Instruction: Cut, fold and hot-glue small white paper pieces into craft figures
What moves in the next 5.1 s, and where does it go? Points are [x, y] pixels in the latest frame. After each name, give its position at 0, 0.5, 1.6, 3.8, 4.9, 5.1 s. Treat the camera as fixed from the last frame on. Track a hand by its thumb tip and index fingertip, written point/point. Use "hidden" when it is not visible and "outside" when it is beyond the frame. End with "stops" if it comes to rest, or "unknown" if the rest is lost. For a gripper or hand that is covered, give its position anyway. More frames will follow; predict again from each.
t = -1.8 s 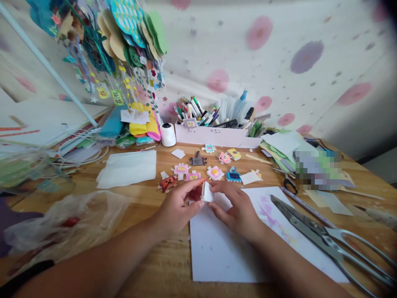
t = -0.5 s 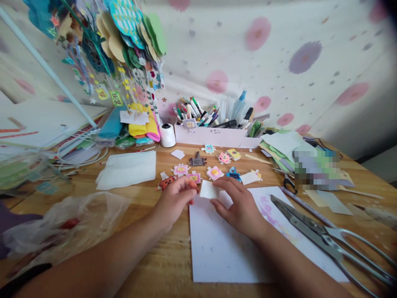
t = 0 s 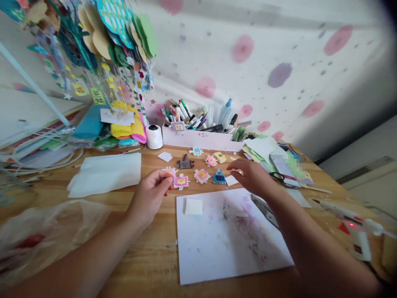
flat white paper rectangle: [232, 180] hidden hidden [236, 170] stops
left hand: [174, 178]/[173, 180] [170, 171]/[186, 177] [178, 179]/[174, 191] outside [199, 208]/[202, 195] [198, 210]/[203, 195]
right hand: [232, 172]/[226, 171] [227, 179]/[221, 175] [248, 164]/[246, 165] outside [252, 182]/[247, 178] unknown

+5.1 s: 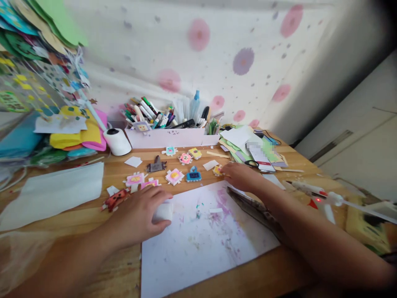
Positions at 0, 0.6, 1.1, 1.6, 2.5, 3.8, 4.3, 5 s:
small folded white paper piece: [163, 213] [166, 209] [168, 207] [168, 202] [164, 213] [167, 207] stops
left hand: [166, 217]/[172, 199] [166, 213]/[172, 199] [170, 209]/[172, 200] [168, 206]/[167, 210] [165, 218]/[168, 206] [169, 211]/[170, 200] [169, 212]/[170, 201] [165, 211]/[169, 201]

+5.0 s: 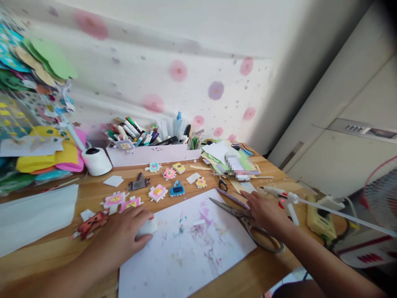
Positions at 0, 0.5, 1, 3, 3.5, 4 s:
right hand: [250, 201]/[241, 192] [255, 203]/[249, 189] [238, 206]/[230, 196] outside [253, 295]/[232, 287] [233, 261]/[217, 257]

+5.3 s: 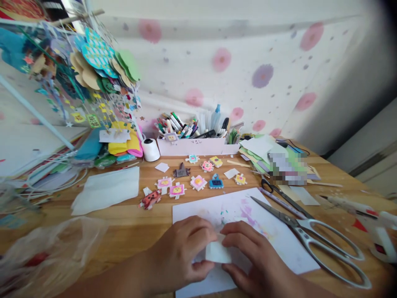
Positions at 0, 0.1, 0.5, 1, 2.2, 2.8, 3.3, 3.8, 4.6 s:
small folded white paper piece: [218, 251] [219, 248] [219, 248] [219, 245] [211, 254] [203, 209] [203, 210] [197, 217] [200, 215]
left hand: [209, 262]/[218, 243] [209, 261]/[219, 238] [207, 259]/[209, 249] [207, 257]/[209, 251] [208, 265]/[213, 243] [196, 217]/[198, 200] [196, 218]/[200, 210] [195, 225]/[203, 213] [193, 222]/[201, 211]
right hand: [230, 264]/[223, 249] [231, 260]/[225, 247] [231, 259]/[225, 248] [241, 270]/[229, 248] [218, 269]/[218, 267] [210, 223]/[209, 206] [210, 225]/[210, 212] [205, 220]/[199, 212] [208, 219]/[198, 211]

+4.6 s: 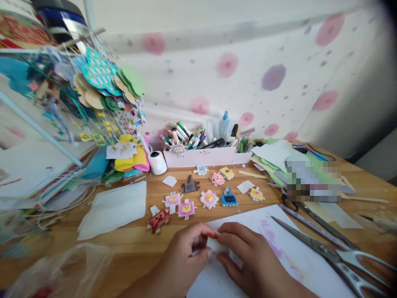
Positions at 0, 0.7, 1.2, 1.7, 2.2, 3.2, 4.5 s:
small folded white paper piece: [216, 246] [216, 235] [216, 234] [218, 235] [217, 235] [221, 239] [225, 250]
left hand: [207, 253]/[216, 240] [209, 240]/[210, 230] [209, 240]/[210, 227] [209, 241]/[214, 229] [208, 241]/[211, 236] [218, 253]/[224, 235] [224, 267]/[223, 239]
right hand: [225, 251]/[214, 241] [225, 242]/[219, 223] [225, 249]/[223, 219] [225, 248]/[224, 225] [225, 246]/[225, 234] [232, 247]/[229, 227] [228, 249]/[227, 242]

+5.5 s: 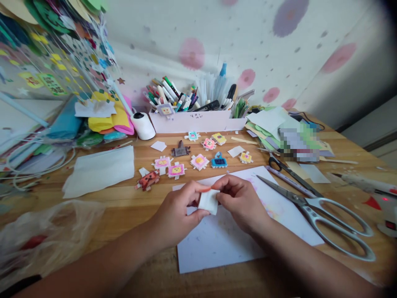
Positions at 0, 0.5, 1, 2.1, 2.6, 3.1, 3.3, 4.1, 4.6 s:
small folded white paper piece: [209, 201] [208, 195] [208, 198] [205, 197] [202, 198] [202, 201] [205, 197] [205, 194] [204, 202]
left hand: [208, 211]/[211, 193] [207, 207]/[208, 187] [209, 210]/[208, 192] [207, 195]/[203, 201] [203, 194]/[197, 203] [204, 202]/[193, 208] [207, 204]/[205, 202] [208, 197]/[205, 199] [205, 196]/[201, 201]
right hand: [216, 198]/[214, 192] [215, 196]/[211, 186] [215, 202]/[212, 192] [209, 195]/[209, 194] [205, 194]/[206, 199] [206, 193]/[208, 199] [209, 187]/[211, 194] [210, 197]/[210, 190] [213, 200]/[205, 197]

